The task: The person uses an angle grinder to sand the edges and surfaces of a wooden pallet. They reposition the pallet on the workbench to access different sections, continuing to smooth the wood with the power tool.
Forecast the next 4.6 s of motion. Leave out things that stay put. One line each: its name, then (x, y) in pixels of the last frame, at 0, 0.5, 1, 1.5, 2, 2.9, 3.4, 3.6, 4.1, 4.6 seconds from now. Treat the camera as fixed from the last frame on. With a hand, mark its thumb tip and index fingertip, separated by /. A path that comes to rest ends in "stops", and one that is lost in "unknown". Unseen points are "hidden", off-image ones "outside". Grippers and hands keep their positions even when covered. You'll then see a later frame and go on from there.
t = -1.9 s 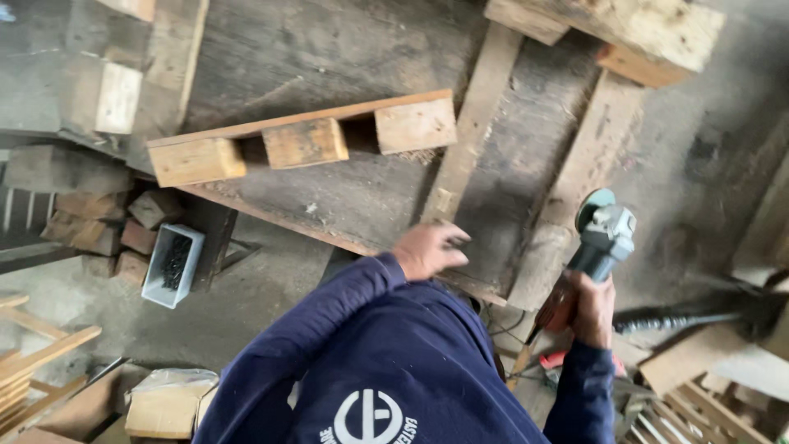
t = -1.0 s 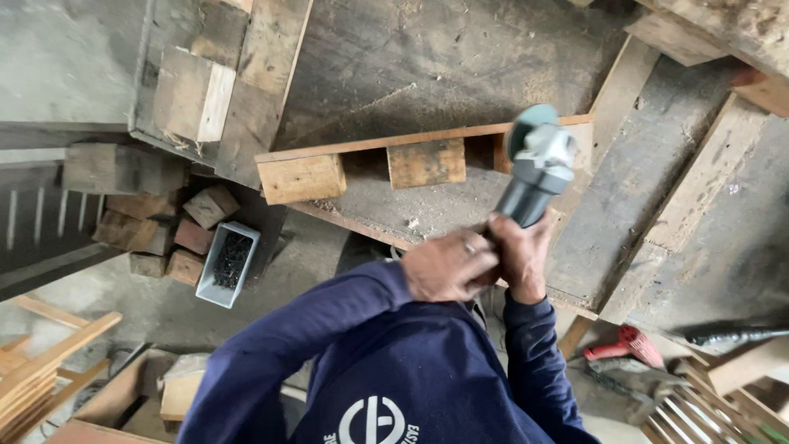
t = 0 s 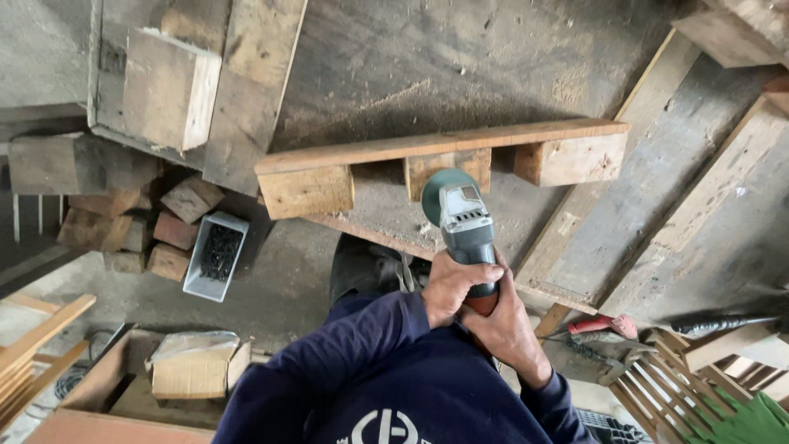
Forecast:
angle grinder with green disc: (469, 238) (485, 213) (497, 237) (500, 205) (485, 236) (467, 206) (489, 188) (533, 185) (615, 184) (526, 180)
left hand: (498, 262)/(497, 248) (510, 263)/(507, 249) (526, 258)/(524, 244) (526, 255)/(523, 245) (514, 258)/(511, 245) (498, 232)/(496, 220) (519, 217)/(517, 203) (563, 218)/(563, 205) (637, 222)/(631, 208) (556, 212)/(555, 200)
right hand: (463, 299)/(499, 234) (473, 294)/(511, 233) (487, 291)/(526, 230) (491, 287)/(520, 236) (482, 293)/(519, 230) (467, 272)/(498, 204) (490, 255)/(530, 188) (525, 256)/(565, 197) (581, 245)/(636, 200) (521, 251)/(560, 184)

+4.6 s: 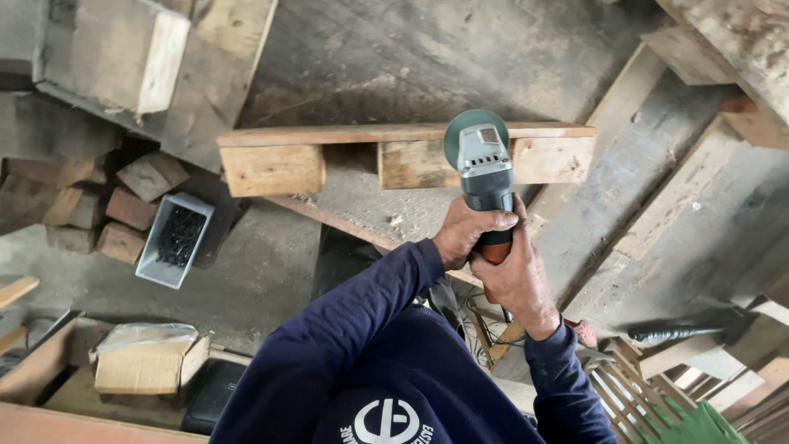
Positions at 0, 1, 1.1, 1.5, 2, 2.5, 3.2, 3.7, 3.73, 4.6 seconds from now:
angle grinder with green disc: (486, 187) (422, 214) (422, 238) (413, 219) (439, 217) (449, 234) (418, 255) (464, 248) (468, 249) (446, 243)
left hand: (511, 221)/(513, 209) (453, 256)/(452, 249) (453, 256)/(452, 246) (444, 241)/(443, 230) (468, 253)/(465, 240) (479, 259)/(479, 245) (445, 279)/(443, 262) (487, 283)/(490, 266) (491, 283)/(494, 266) (470, 278)/(466, 266)
right hand: (476, 258)/(517, 194) (424, 295)/(450, 239) (420, 301)/(447, 235) (416, 282)/(440, 220) (433, 292)/(469, 230) (439, 295)/(475, 235) (419, 317)/(453, 250) (450, 305)/(492, 248) (453, 305)/(496, 250) (433, 311)/(465, 250)

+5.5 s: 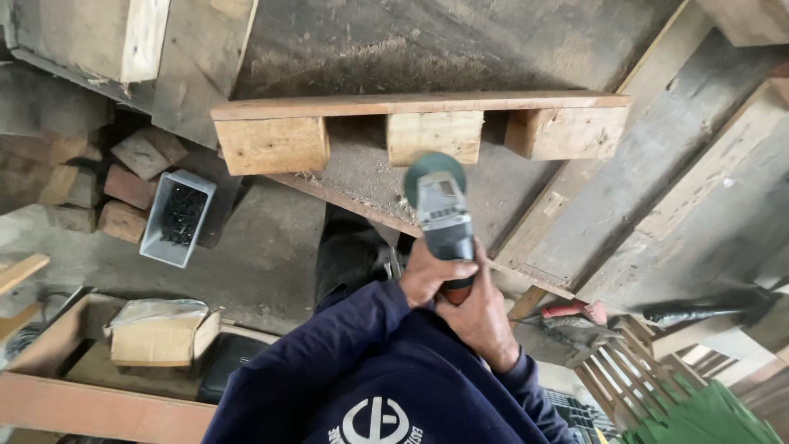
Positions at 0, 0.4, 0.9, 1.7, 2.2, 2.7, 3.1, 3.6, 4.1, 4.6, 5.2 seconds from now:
angle grinder with green disc: (446, 233) (464, 232) (493, 205) (358, 157) (270, 166) (361, 165) (432, 176) (509, 178) (606, 180) (635, 178) (625, 208)
left hand: (471, 271)/(469, 250) (492, 269)/(488, 243) (520, 242)/(522, 228) (384, 183)/(391, 166) (299, 184)/(315, 163) (387, 190)/(397, 173) (459, 205)/(460, 190) (536, 211)/(535, 197) (636, 214)/(627, 199) (661, 216)/(654, 204) (652, 250)/(644, 238)
right hand: (439, 299)/(482, 239) (452, 291)/(498, 233) (482, 275)/(525, 212) (378, 232)/(400, 150) (312, 240)/(317, 148) (376, 239)/(398, 157) (434, 250)/(471, 177) (504, 246)/(547, 181) (593, 244)/(641, 190) (617, 239)/(667, 190) (604, 277)/(645, 226)

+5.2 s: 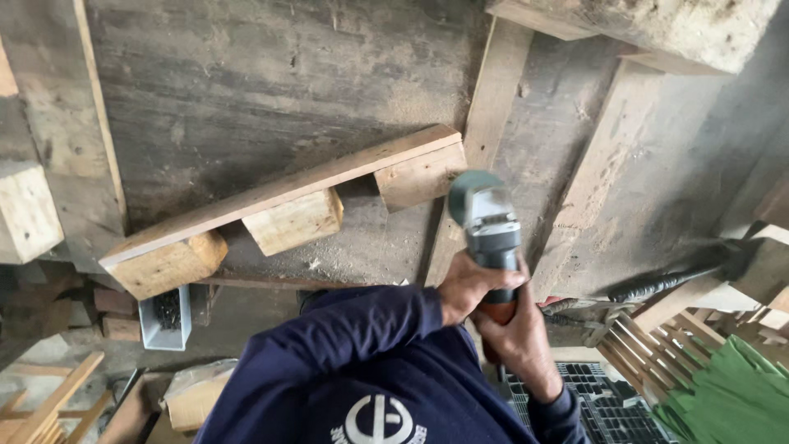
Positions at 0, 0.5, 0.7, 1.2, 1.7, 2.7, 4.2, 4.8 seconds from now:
angle grinder with green disc: (492, 243) (474, 248) (481, 226) (473, 259) (475, 245) (465, 241) (446, 230) (424, 244)
left hand: (516, 285)/(515, 269) (505, 272)/(503, 255) (507, 273)/(505, 256) (502, 284)/(501, 268) (501, 284)/(499, 272) (493, 276)/(493, 263) (473, 267)/(472, 245) (455, 274)/(453, 256)
right hand: (481, 318)/(520, 253) (467, 308)/(506, 241) (472, 303)/(509, 246) (464, 317)/(502, 255) (463, 318)/(500, 260) (465, 311)/(499, 252) (448, 301)/(486, 237) (433, 309)/(466, 242)

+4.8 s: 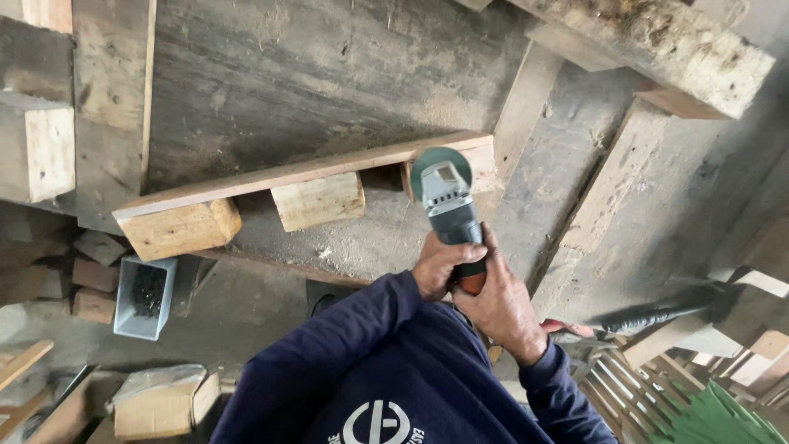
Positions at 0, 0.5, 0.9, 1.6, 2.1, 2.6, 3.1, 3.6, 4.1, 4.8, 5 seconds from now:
angle grinder with green disc: (452, 217) (487, 232) (529, 236) (446, 246) (499, 233) (516, 220) (508, 237) (495, 198) (471, 234) (447, 254) (450, 253)
left hand: (481, 248)/(478, 233) (510, 266)/(508, 247) (550, 272)/(551, 259) (476, 277)/(474, 265) (523, 268)/(520, 254) (539, 260)/(536, 250) (537, 256)/(536, 244) (519, 246)/(519, 235) (501, 260)/(501, 243) (477, 278)/(475, 262) (481, 283)/(483, 268)
right hand: (456, 282)/(494, 219) (477, 291)/(521, 235) (507, 295)/(553, 239) (445, 317)/(469, 250) (490, 299)/(527, 242) (502, 293)/(542, 236) (499, 290)/(541, 229) (492, 278)/(528, 219) (470, 294)/(506, 226) (453, 314)/(482, 247) (450, 313)/(483, 251)

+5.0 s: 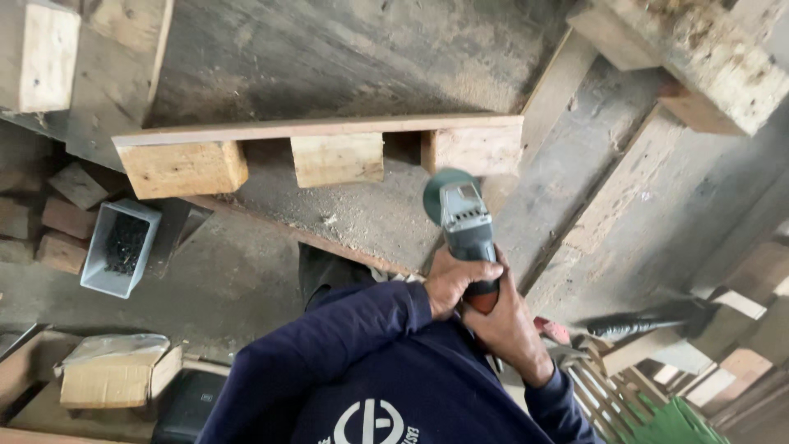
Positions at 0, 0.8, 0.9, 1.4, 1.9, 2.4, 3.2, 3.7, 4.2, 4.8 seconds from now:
angle grinder with green disc: (469, 236) (535, 216) (533, 216) (464, 230) (413, 269) (470, 226) (415, 239) (282, 218) (270, 228) (233, 215)
left hand: (499, 267)/(500, 253) (556, 250)/(557, 240) (554, 253)/(555, 241) (484, 268)/(482, 248) (420, 313)/(426, 300) (489, 259)/(485, 248) (438, 280)/(437, 260) (309, 247)/(316, 234) (293, 255)/(297, 241) (259, 240)/(262, 228)
right hand: (462, 296)/(501, 238) (507, 276)/(542, 233) (505, 278)/(545, 234) (446, 296)/(488, 244) (372, 328)/(426, 288) (442, 289)/(475, 248) (393, 307)/(434, 246) (281, 297)/(320, 223) (271, 302)/(308, 230) (250, 290)/(273, 212)

